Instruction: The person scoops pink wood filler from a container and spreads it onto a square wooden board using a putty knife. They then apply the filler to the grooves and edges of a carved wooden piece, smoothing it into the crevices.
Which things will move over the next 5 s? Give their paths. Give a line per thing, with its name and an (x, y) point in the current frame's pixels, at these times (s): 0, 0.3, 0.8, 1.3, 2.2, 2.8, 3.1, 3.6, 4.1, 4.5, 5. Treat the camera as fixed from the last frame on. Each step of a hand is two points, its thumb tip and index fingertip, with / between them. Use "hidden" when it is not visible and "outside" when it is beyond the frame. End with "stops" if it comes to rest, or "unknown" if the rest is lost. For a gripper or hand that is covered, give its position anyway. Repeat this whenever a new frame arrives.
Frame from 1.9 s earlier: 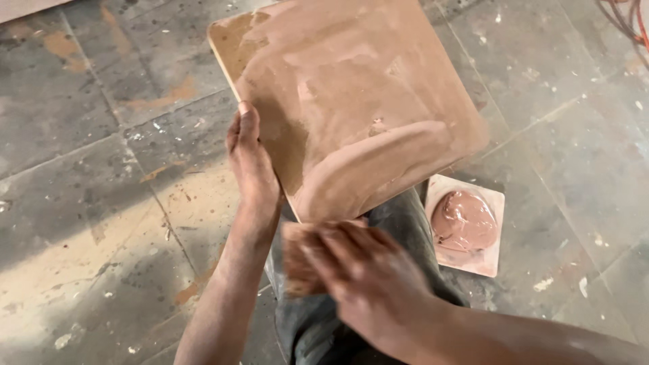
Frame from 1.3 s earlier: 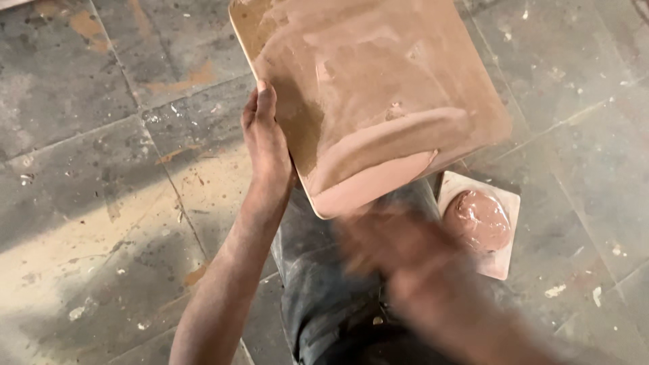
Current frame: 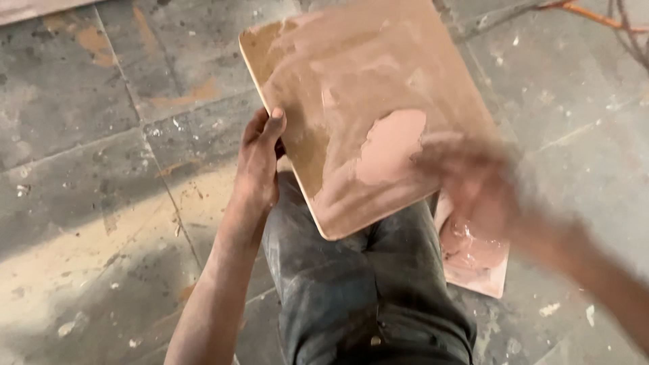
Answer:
wooden stand with square top and carved base: (373, 106) (367, 102) (371, 103) (375, 104) (372, 105) (377, 110) (375, 105) (378, 108) (372, 105) (373, 115) (368, 70)
flat filler-covered putty scraper: (434, 162) (401, 108) (356, 250) (387, 245) (411, 134) (459, 77) (454, 73) (447, 56) (404, 102) (426, 206) (576, 183)
left hand: (280, 110)/(289, 105) (276, 109)/(287, 102) (277, 108)/(287, 102) (279, 107)/(288, 100) (275, 111)/(287, 104) (277, 111)/(290, 102) (277, 107)/(287, 99) (280, 110)/(294, 103) (275, 107)/(284, 99) (279, 96)/(303, 90) (322, 121)/(308, 108)
right hand: (440, 170)/(410, 162) (418, 122)/(409, 122) (390, 245)/(348, 221) (429, 247)/(398, 227) (415, 142)/(397, 126) (478, 86)/(451, 81) (470, 81)/(456, 75) (463, 69)/(444, 55) (430, 111)/(417, 102) (451, 230)/(434, 214) (586, 198)/(587, 189)

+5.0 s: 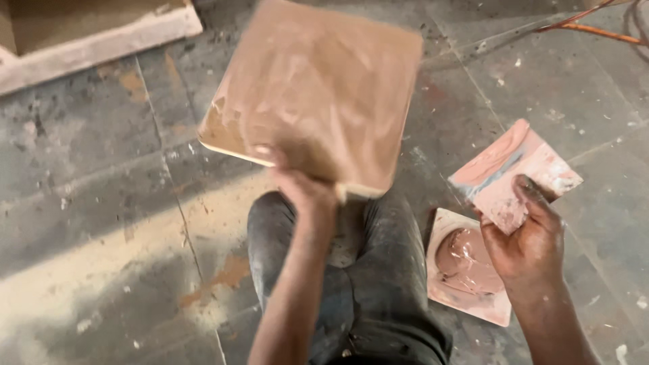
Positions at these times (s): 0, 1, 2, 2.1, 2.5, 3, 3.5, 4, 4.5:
wooden stand with square top and carved base: (316, 99) (338, 129) (325, 119) (324, 120) (334, 126) (329, 124) (335, 119) (339, 124) (340, 122)
flat filler-covered putty scraper: (513, 174) (433, 146) (376, 173) (371, 211) (374, 136) (406, 102) (351, 230) (378, 245) (386, 193)
left hand: (277, 146)/(275, 137) (327, 198)/(338, 189) (313, 187)/(334, 176) (329, 190)/(341, 179) (331, 191)/(348, 183) (332, 191)/(347, 182) (360, 196)/(349, 176) (365, 198)/(356, 175) (369, 194)/(356, 173)
right hand: (523, 187)/(524, 178) (436, 159)/(434, 142) (385, 179)/(357, 170) (387, 212)/(359, 205) (372, 139)/(363, 128) (419, 105)/(405, 99) (373, 232)/(351, 224) (396, 253)/(379, 239) (396, 195)/(371, 183)

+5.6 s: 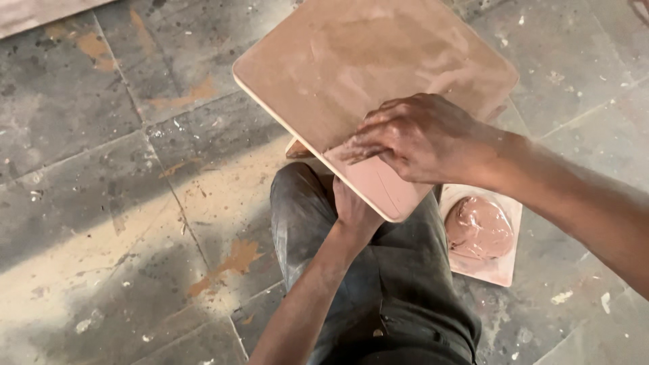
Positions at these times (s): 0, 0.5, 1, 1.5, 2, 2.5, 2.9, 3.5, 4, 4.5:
flat filler-covered putty scraper: (353, 150) (479, 182) (444, 207) (539, 120) (488, 163) (546, 141) (443, 59) (436, 81) (500, 88) (412, 225)
left hand: (397, 173)/(388, 161) (391, 173)/(384, 156) (399, 168)/(388, 148) (401, 175)/(384, 152) (402, 174)/(387, 152) (407, 176)/(393, 158) (410, 180)/(391, 156) (410, 180)/(390, 155) (404, 178)/(388, 156) (388, 181)/(380, 163)
right hand: (384, 151)/(357, 147) (462, 191)/(450, 161) (461, 223)/(449, 202) (521, 137)/(531, 112) (506, 167)/(492, 148) (526, 154)/(527, 143) (467, 59)/(445, 46) (452, 95)/(438, 94) (512, 105)/(503, 97) (436, 221)/(398, 216)

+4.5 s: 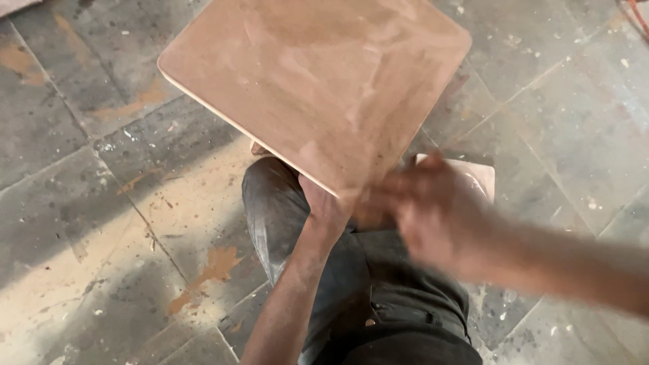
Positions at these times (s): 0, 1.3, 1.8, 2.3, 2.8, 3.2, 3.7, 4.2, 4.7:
wooden stand with square top and carved base: (318, 66) (323, 76) (344, 85) (303, 34) (300, 13) (293, 8) (252, 92) (267, 94) (280, 97)
flat filler-covered putty scraper: (370, 205) (539, 170) (502, 182) (486, 190) (463, 197) (454, 203) (463, 218) (456, 252) (430, 261)
left hand: (357, 164)/(346, 148) (300, 164)/(320, 147) (304, 177)/(303, 150) (267, 106)/(252, 84) (270, 15)/(265, 8) (285, 49)/(271, 59) (261, 112)/(230, 100) (258, 98)/(234, 88) (256, 96)/(248, 90)
right hand: (394, 197)/(355, 198) (540, 176)/(533, 172) (508, 183)/(497, 174) (492, 193)/(481, 190) (467, 200)/(459, 195) (455, 205)/(449, 201) (465, 222)/(462, 216) (454, 258)/(455, 248) (431, 272)/(428, 255)

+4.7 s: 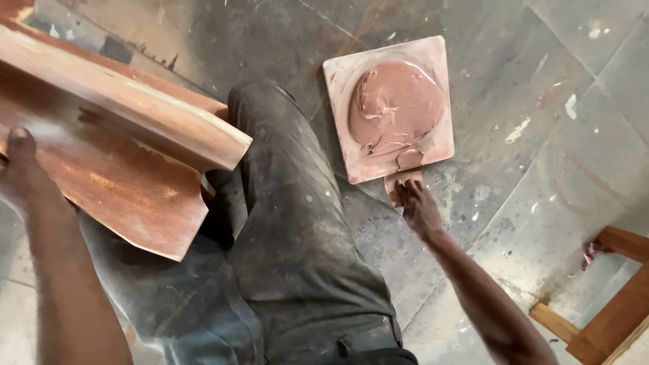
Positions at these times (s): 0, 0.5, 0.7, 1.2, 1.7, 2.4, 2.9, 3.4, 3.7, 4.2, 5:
wooden stand with square top and carved base: (76, 106) (92, 114) (87, 110) (89, 131) (95, 136) (104, 129) (93, 133) (111, 127) (93, 127) (82, 124) (74, 132)
flat filler-covered putty scraper: (404, 187) (409, 176) (401, 176) (449, 88) (435, 107) (407, 160) (386, 154) (393, 156) (377, 166) (383, 151) (403, 155)
left hand: (26, 137)/(21, 129) (45, 143)/(23, 135) (37, 141)/(14, 137) (48, 162)/(27, 154) (52, 168)/(48, 175) (68, 165)/(73, 186) (59, 164)/(67, 186) (87, 150)/(99, 169) (100, 170)/(115, 166) (129, 182)/(149, 186) (120, 184)/(145, 190)
right hand: (408, 200)/(399, 181) (420, 183)/(411, 170) (406, 193)/(391, 183) (452, 93)/(449, 84) (448, 121)/(451, 122) (403, 146)/(403, 150) (397, 167)/(386, 161) (396, 152)/(384, 148) (387, 174)/(372, 167) (393, 162)/(379, 155) (400, 164)/(394, 163)

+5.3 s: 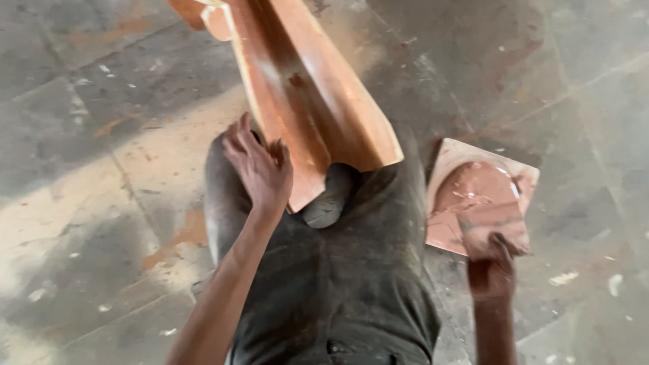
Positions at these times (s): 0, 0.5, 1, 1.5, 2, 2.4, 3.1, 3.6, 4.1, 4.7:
wooden stand with square top and carved base: (284, 63) (282, 76) (274, 69) (285, 77) (258, 73) (239, 67) (244, 56) (241, 47) (245, 69) (255, 79)
flat filler-covered putty scraper: (493, 229) (388, 182) (308, 215) (300, 186) (286, 211) (284, 220) (291, 220) (285, 219) (275, 223) (290, 216)
left hand: (280, 139)/(253, 119) (349, 186)/(340, 184) (291, 187)/(278, 172) (270, 167)/(267, 160) (274, 177)/(272, 163) (276, 180)/(271, 162) (286, 182)/(280, 164) (282, 181)/(273, 159) (264, 186)/(258, 166) (279, 187)/(271, 168)
right hand: (486, 240)/(489, 237) (407, 204)/(403, 181) (358, 235)/(343, 210) (335, 101)/(320, 88) (293, 24)/(283, 5) (312, 69)/(308, 59) (298, 33)/(283, 15) (320, 69)/(314, 60) (342, 137)/(333, 124) (368, 182)/(364, 169)

